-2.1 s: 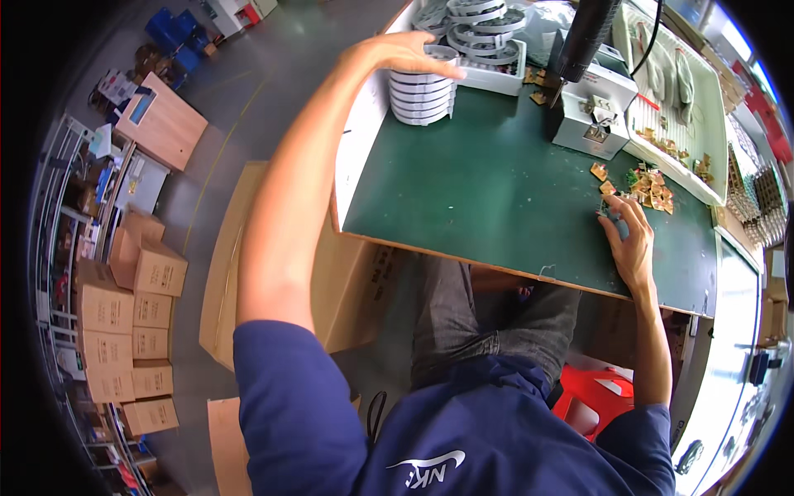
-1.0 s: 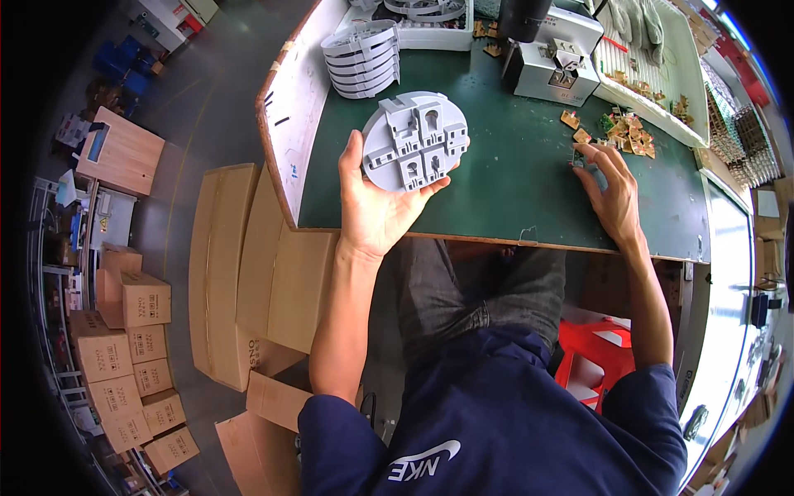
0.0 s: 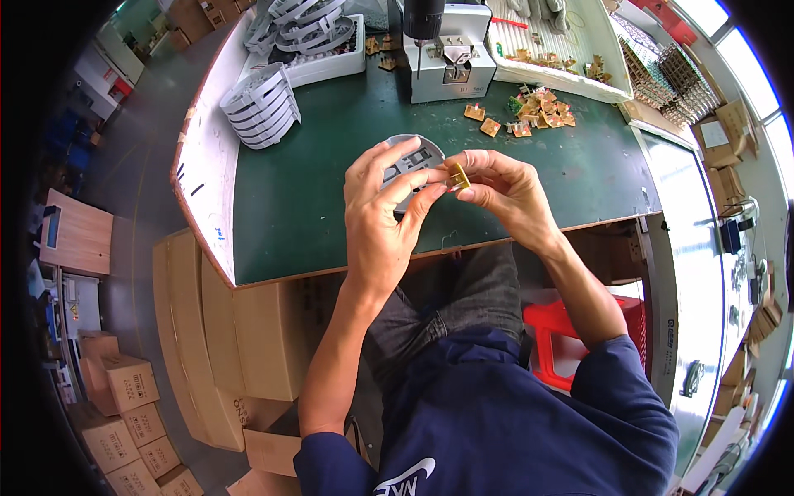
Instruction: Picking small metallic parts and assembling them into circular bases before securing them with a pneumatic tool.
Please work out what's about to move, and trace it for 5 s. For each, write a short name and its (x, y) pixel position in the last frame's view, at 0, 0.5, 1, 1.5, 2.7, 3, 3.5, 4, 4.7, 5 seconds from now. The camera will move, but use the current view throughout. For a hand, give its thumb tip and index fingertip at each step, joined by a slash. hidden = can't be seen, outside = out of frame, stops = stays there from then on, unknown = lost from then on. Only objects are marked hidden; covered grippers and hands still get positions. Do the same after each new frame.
round grey plastic base: (411, 167) (411, 174) (407, 178) (413, 175) (413, 174) (411, 173) (411, 171) (410, 172) (686, 261) (702, 290)
round grey plastic base: (253, 91) (253, 91) (253, 91) (253, 91) (253, 91) (253, 91) (253, 91) (253, 91) (263, 78) (246, 54)
small green and tan circuit board: (457, 177) (395, 144) (394, 151) (400, 150) (400, 150) (400, 150) (400, 150) (400, 150) hidden hidden
black powered screwdriver: (423, 17) (423, 17) (423, 17) (405, 6) (418, 47) (405, 56) (395, 63) (430, 29) outside outside
left hand: (440, 191)/(434, 172) (446, 203)/(374, 144) (438, 205)/(380, 148) (439, 206)/(386, 152) (439, 208)/(387, 152) (439, 208)/(387, 152) (439, 208)/(390, 151) (439, 206)/(383, 140) (280, 85)/(260, 65) (269, 66)/(250, 47)
right hand: (460, 195)/(445, 163) (408, 150)/(391, 131) (415, 157)/(395, 138) outside (372, 22)/outside (364, 33)/(372, 28) (346, 55)/(369, 54) (383, 46)/(386, 24) (693, 250)/(702, 238) (628, 169)/(630, 145)

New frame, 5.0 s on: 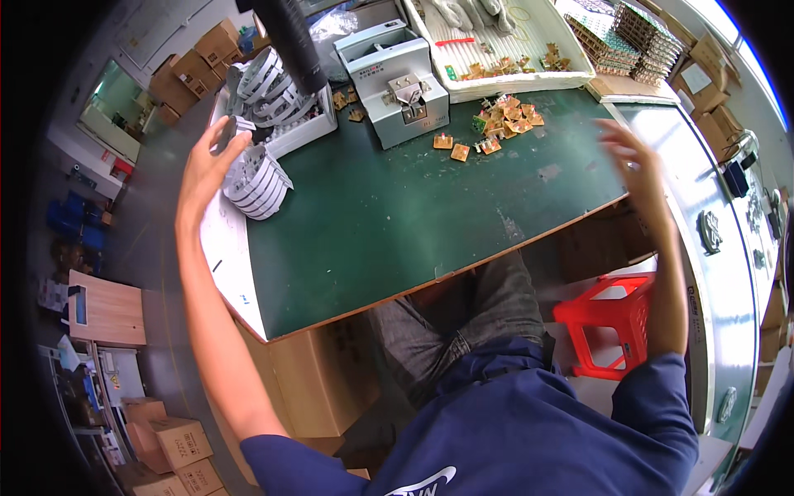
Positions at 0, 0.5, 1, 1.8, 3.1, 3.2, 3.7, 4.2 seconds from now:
round grey plastic base: (232, 134) (314, 260) (311, 265) (297, 480) hidden hidden hidden hidden
round grey plastic base: (247, 167) (247, 167) (247, 167) (247, 167) (224, 179) (230, 209) (270, 253) (397, 210)
small green and tan circuit board: hidden hidden (478, 144) (481, 166) (467, 184) (468, 181) (465, 187) (459, 170)
left hand: (254, 141)/(235, 123) (260, 245)/(327, 206) (266, 254)/(333, 206) outside/(276, 481) (210, 168)/(225, 150) (186, 206)/(229, 171) (220, 263)/(267, 213) (424, 228)/(386, 184)
right hand: (612, 151)/(608, 126) (480, 144)/(462, 138) (486, 150)/(466, 139) (487, 171)/(477, 155) (476, 192)/(462, 170) (476, 190)/(462, 168) (474, 190)/(464, 179) (467, 173)/(455, 162)

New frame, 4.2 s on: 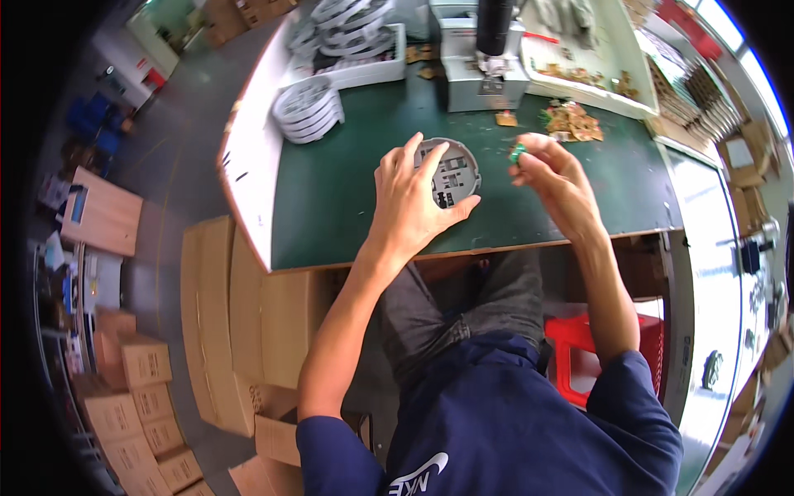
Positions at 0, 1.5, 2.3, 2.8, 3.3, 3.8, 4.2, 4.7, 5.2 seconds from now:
small green and tan circuit board: (517, 154) (498, 188) (445, 150) stops
black powered screwdriver: (494, 25) (494, 25) (494, 25) (494, 25) (479, 21) (505, 28) (471, 53) (457, 59) (450, 47)
left hand: (466, 200)/(441, 146) (476, 199)/(478, 182) (481, 203)/(431, 148) (479, 202)/(437, 157) stops
right hand: (525, 158)/(514, 146) (492, 209)/(480, 173) (459, 157)/(446, 139) (481, 127)/(476, 99) outside outside (430, 27)/(429, 9) (422, 38)/(425, 38) (407, 56)/(419, 57)

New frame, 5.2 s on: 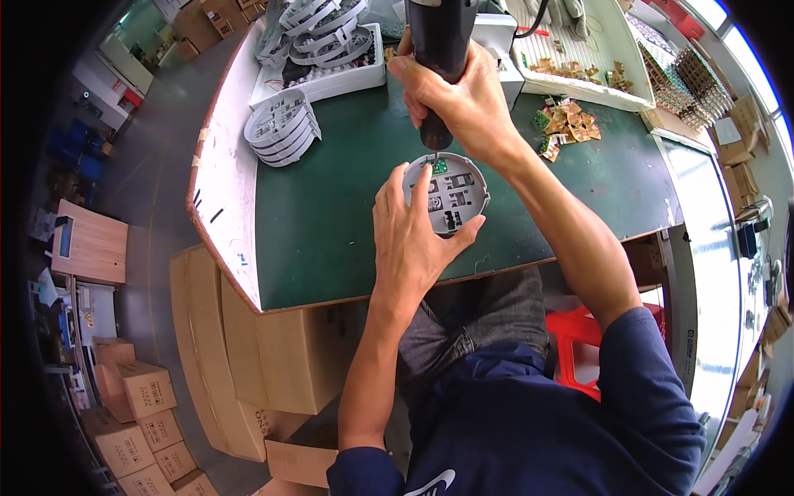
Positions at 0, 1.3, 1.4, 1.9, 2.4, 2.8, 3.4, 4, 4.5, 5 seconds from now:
round grey plastic base: (447, 193) (712, 389) stops
round grey plastic base: (278, 119) (272, 107) (279, 102) (343, 216) (370, 206) (255, 315) hidden hidden hidden hidden
round grey plastic base: hidden hidden (281, 130) (281, 130) (281, 130) (281, 130) (281, 130) (285, 120) (306, 189) (373, 192)
small green and tan circuit board: hidden hidden hidden (547, 143) (526, 166) (525, 172) (520, 177) (510, 184) (513, 183) (521, 180)
black powered screwdriver: (439, 56) outside stops
left hand: (472, 221)/(424, 168) (293, 120)/(260, 98) (301, 117)/(270, 92) (280, 197)/(356, 172) (307, 183)/(379, 168) (212, 346)/(245, 284) (240, 494)/(237, 468) (315, 130)/(272, 105) (240, 186)/(314, 150) (345, 191)/(374, 163)
right hand: (385, 67)/(398, 66) (684, 211)/(693, 189) (632, 180)/(625, 151) (546, 152)/(545, 131) (523, 181)/(519, 156) (526, 180)/(517, 160) (524, 181)/(515, 162) (510, 196)/(506, 172) (511, 196)/(505, 173) (518, 191)/(512, 165)

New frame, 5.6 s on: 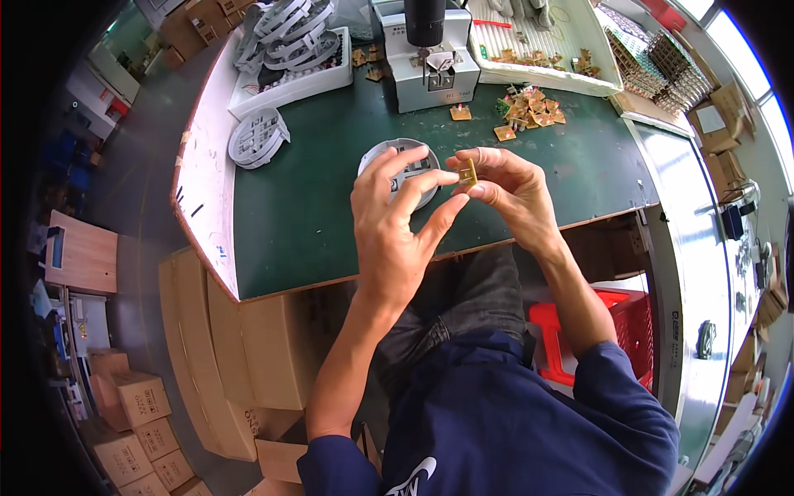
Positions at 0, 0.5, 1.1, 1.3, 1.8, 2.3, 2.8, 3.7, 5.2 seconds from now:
small green and tan circuit board: (466, 174) (455, 179) (450, 189) (445, 192) (399, 143) (395, 151) stops
black powered screwdriver: (424, 21) (424, 21) (424, 21) (424, 21) (424, 21) (424, 21) (424, 21) (442, 22) (375, 66)
left hand: (456, 199)/(444, 179) (442, 199)/(437, 187) (423, 203)/(423, 188) (421, 207)/(419, 192) (438, 204)/(377, 145) (436, 199)/(382, 153) stops
right hand: (469, 189)/(457, 153) (455, 195)/(446, 162) (454, 206)/(437, 170) (445, 208)/(430, 174) (406, 149)/(398, 128) (407, 154)/(399, 136) (425, 126)/(410, 109) outside (337, 64)/(358, 57)

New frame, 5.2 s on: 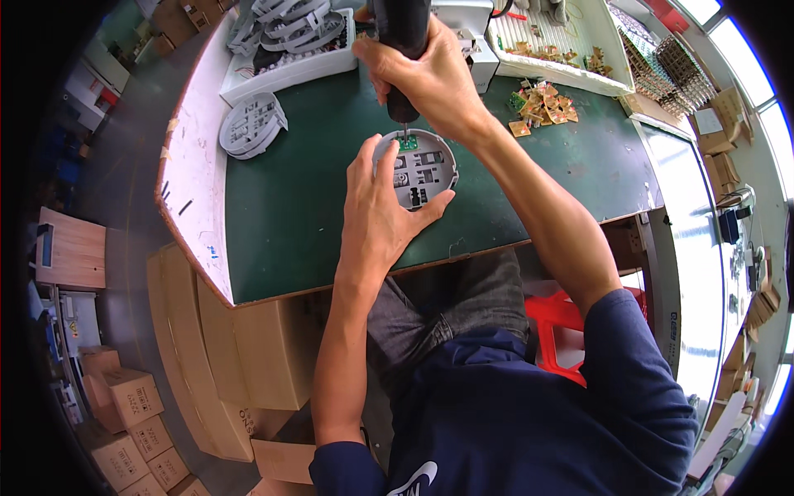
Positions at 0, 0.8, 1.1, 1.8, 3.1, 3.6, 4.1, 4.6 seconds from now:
round grey plastic base: (416, 170) (684, 182) (693, 209) (707, 335) stops
round grey plastic base: (251, 123) (257, 120) (258, 122) (313, 209) outside hidden hidden hidden
round grey plastic base: hidden hidden hidden (258, 128) (258, 128) (258, 128) (262, 124) (296, 186)
small green and tan circuit board: hidden (509, 130) (509, 130) (514, 136) (496, 139) (496, 146) (497, 142) (489, 144)
black powered screwdriver: (402, 47) outside stops
left hand: (443, 195)/(393, 142) (280, 121)/(243, 93) (277, 128)/(248, 100) (250, 180)/(333, 152) outside (228, 204)/(202, 163) (266, 116)/(262, 100) (232, 175)/(304, 137)
right hand: (354, 42)/(377, 37) (680, 192)/(686, 168) (676, 211)/(684, 194) (517, 144)/(511, 126) (502, 147)/(496, 127) (502, 157)/(496, 134) (502, 155)/(498, 127) (495, 159)/(492, 133)

